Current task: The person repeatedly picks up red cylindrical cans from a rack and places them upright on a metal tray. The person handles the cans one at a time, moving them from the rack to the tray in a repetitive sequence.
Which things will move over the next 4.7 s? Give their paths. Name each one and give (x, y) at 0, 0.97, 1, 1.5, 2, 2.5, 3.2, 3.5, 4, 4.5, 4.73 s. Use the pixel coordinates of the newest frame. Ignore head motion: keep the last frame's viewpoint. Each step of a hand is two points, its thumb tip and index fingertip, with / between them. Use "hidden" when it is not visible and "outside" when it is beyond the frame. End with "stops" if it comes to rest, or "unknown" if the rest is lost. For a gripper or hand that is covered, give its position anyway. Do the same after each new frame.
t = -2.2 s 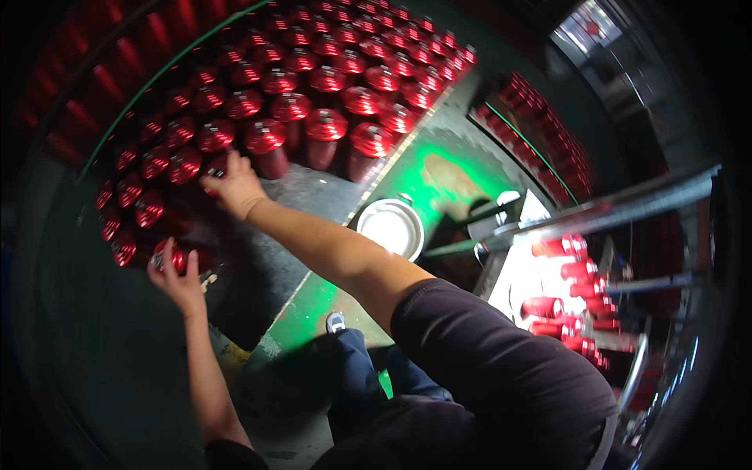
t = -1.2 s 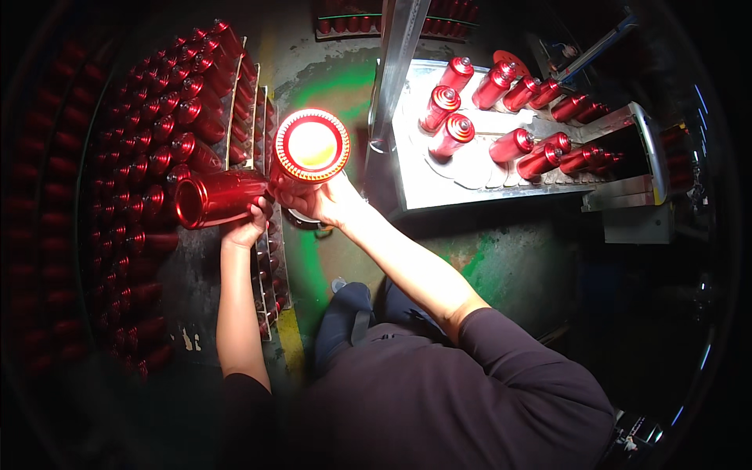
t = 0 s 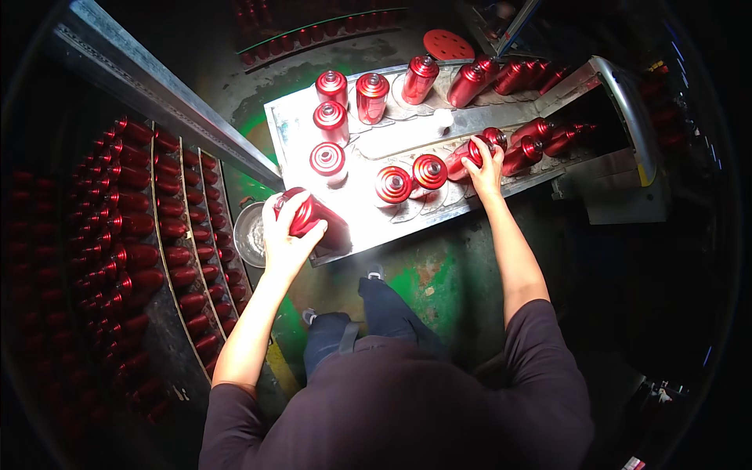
red cylindrical can: (311, 221) (369, 221) (373, 222) (391, 221) (375, 227) (350, 230) (362, 228) (400, 238) (428, 243) (393, 265) (385, 282)
red cylindrical can: (472, 155) (536, 132) (552, 132) (552, 132) hidden hidden hidden hidden hidden hidden hidden
left hand: (323, 229)/(306, 196) (399, 231)/(392, 187) (402, 233)/(396, 190) (427, 240)/(423, 187) (422, 242)/(399, 179) (397, 241)/(403, 216) (474, 283)/(480, 261) (501, 281)/(505, 260) (520, 269)/(521, 249) (470, 286)/(469, 264) (426, 318)/(425, 298)
right hand: (463, 160)/(474, 136) (495, 150)/(499, 130) (490, 153)/(494, 135) (422, 263)/(429, 190) (402, 264)/(427, 205) (373, 299)/(424, 249) (367, 313)/(434, 270) (418, 321)/(479, 289) (470, 329)/(513, 285) (446, 333)/(478, 273) (412, 348)/(441, 285)

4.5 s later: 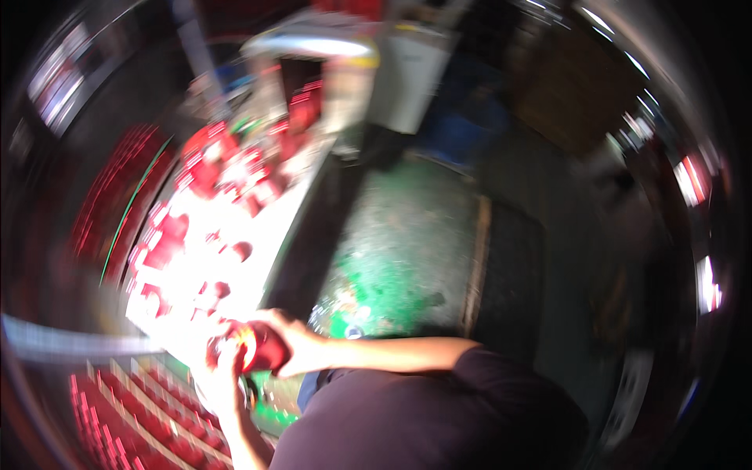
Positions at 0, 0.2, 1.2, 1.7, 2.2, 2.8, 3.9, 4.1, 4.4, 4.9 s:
red cylindrical can: (249, 347) (253, 362) (155, 254) (213, 140) (216, 153) (192, 177) stops
left hand: (233, 343)/(223, 328) (221, 388)/(208, 377) (105, 240)/(100, 232) (195, 118)/(189, 118) (205, 137)/(192, 135) (171, 290)/(168, 266) outside outside outside outside
right hand: (278, 376)/(252, 319) (264, 404)/(225, 355) (252, 264)/(241, 236) (323, 219)/(322, 204) (328, 221)/(327, 209) (272, 266)/(266, 258) (235, 436)/(230, 429) (212, 440)/(205, 434) (182, 447)/(176, 441) (184, 464)/(178, 457)

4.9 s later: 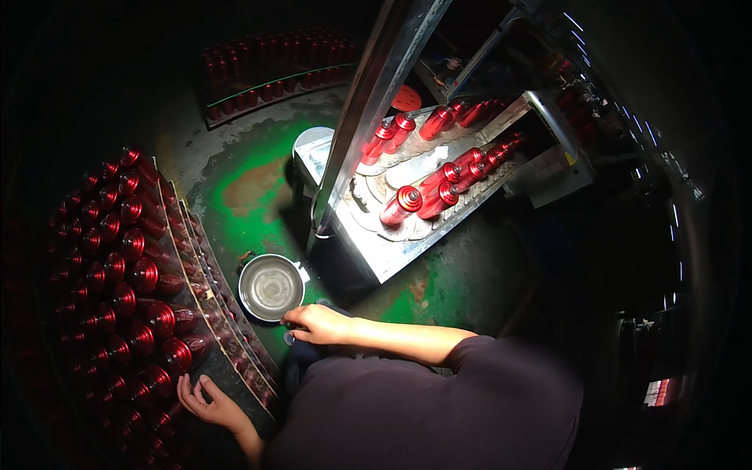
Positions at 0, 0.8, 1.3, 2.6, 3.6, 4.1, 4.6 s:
red cylindrical can: hidden hidden (180, 464) (234, 377) (193, 308) (285, 297) (386, 272)
red cylindrical can: hidden hidden (161, 408) (325, 343) (307, 288) (477, 250) (465, 189)
left hand: (197, 379)/(185, 375) (233, 439)/(216, 447) (180, 448)/(164, 460) (211, 385)/(187, 360) (218, 304)/(231, 298) (299, 290)/(302, 282) (368, 260)/(349, 248)
right hand: (294, 335)/(284, 323) (252, 412)/(223, 417) (177, 420)/(169, 426) (345, 306)/(320, 289) (339, 263)/(304, 278) (500, 234)/(491, 220) (464, 188)/(468, 170)

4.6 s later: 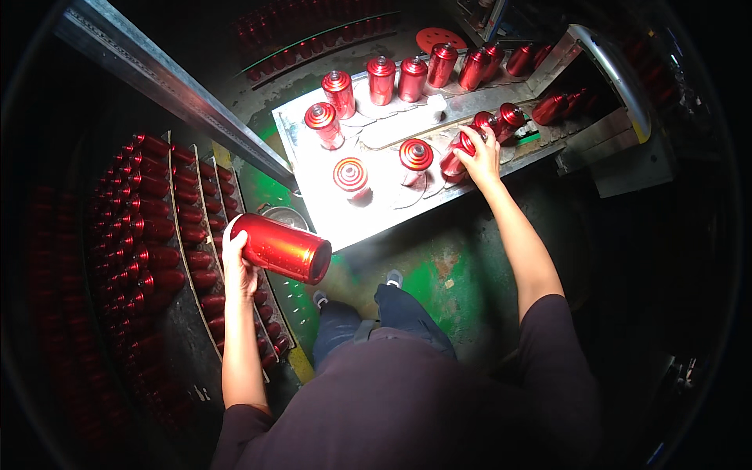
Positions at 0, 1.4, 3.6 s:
red cylindrical can: (280, 248) (412, 157) hidden
red cylindrical can: (461, 155) (445, 142) hidden
left hand: (242, 232)/(243, 216) (432, 197)/(425, 158) (229, 308)/(224, 301)
right hand: (459, 154)/(465, 128) (448, 160)/(444, 128) (238, 281)/(229, 265)

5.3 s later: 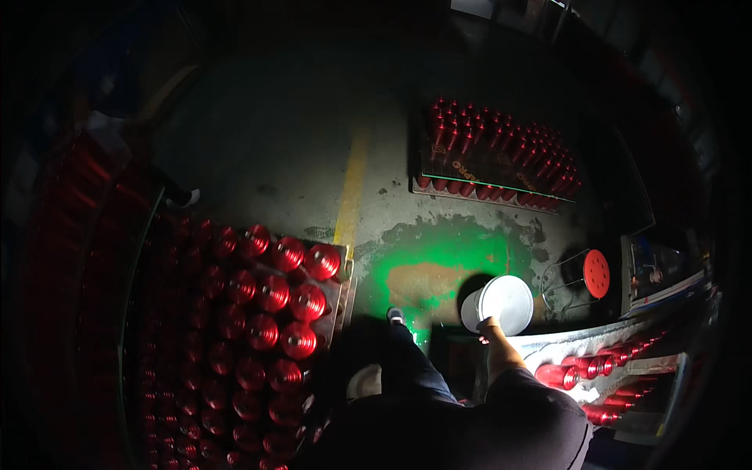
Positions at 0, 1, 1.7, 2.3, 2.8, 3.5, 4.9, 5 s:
red cylindrical can: hidden hidden (429, 93) (429, 93) (425, 86) (472, 77) (624, 215) (629, 215)
red cylindrical can: hidden hidden (453, 110) (453, 110) (449, 109) (497, 110) (578, 280) (585, 277)
left hand: (293, 380)/(292, 382) (343, 267)/(344, 273) (360, 174)/(360, 182) (417, 127)/(416, 114) (424, 114)/(426, 102) (444, 103)/(453, 98) (577, 251)/(570, 269) (581, 246)/(576, 264)
right hand: (472, 320)/(474, 327) (466, 223)/(463, 217) (472, 192)/(476, 185) (450, 151)/(457, 137) (443, 121)/(443, 109) (489, 126)/(503, 129) (562, 300)/(568, 280) (569, 300)/(575, 280)

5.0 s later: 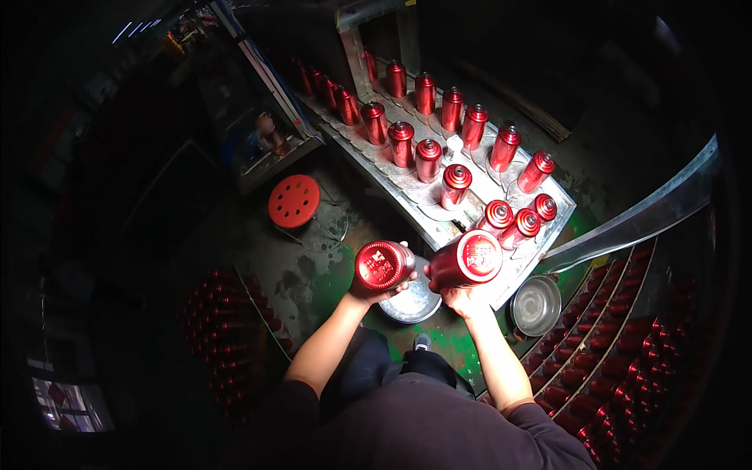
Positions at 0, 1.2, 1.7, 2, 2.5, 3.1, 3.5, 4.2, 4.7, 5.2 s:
red cylindrical can: (383, 266) (347, 103) (381, 114) (392, 126) (392, 126) hidden hidden hidden hidden hidden
red cylindrical can: (465, 261) (387, 258) (404, 296) (407, 310) (422, 306) (449, 95) (430, 59) (476, 75) (449, 65) (417, 52)
left hand: (372, 249)/(403, 247) (384, 159)/(392, 138) (414, 178)/(428, 145) (437, 195)/(451, 172) (450, 215)/(470, 188) (423, 105)/(433, 88) (429, 96)/(437, 86) (437, 81)/(444, 75) (449, 108)/(459, 100) (406, 87)/(413, 83)
right hand: (479, 253)/(441, 251) (426, 275)/(426, 260) (440, 313)/(442, 295) (442, 328)/(446, 310) (458, 330)/(467, 311) (487, 114)/(513, 114) (454, 81)/(472, 68) (502, 93)/(519, 80) (468, 89)/(484, 74) (442, 71)/(454, 55)

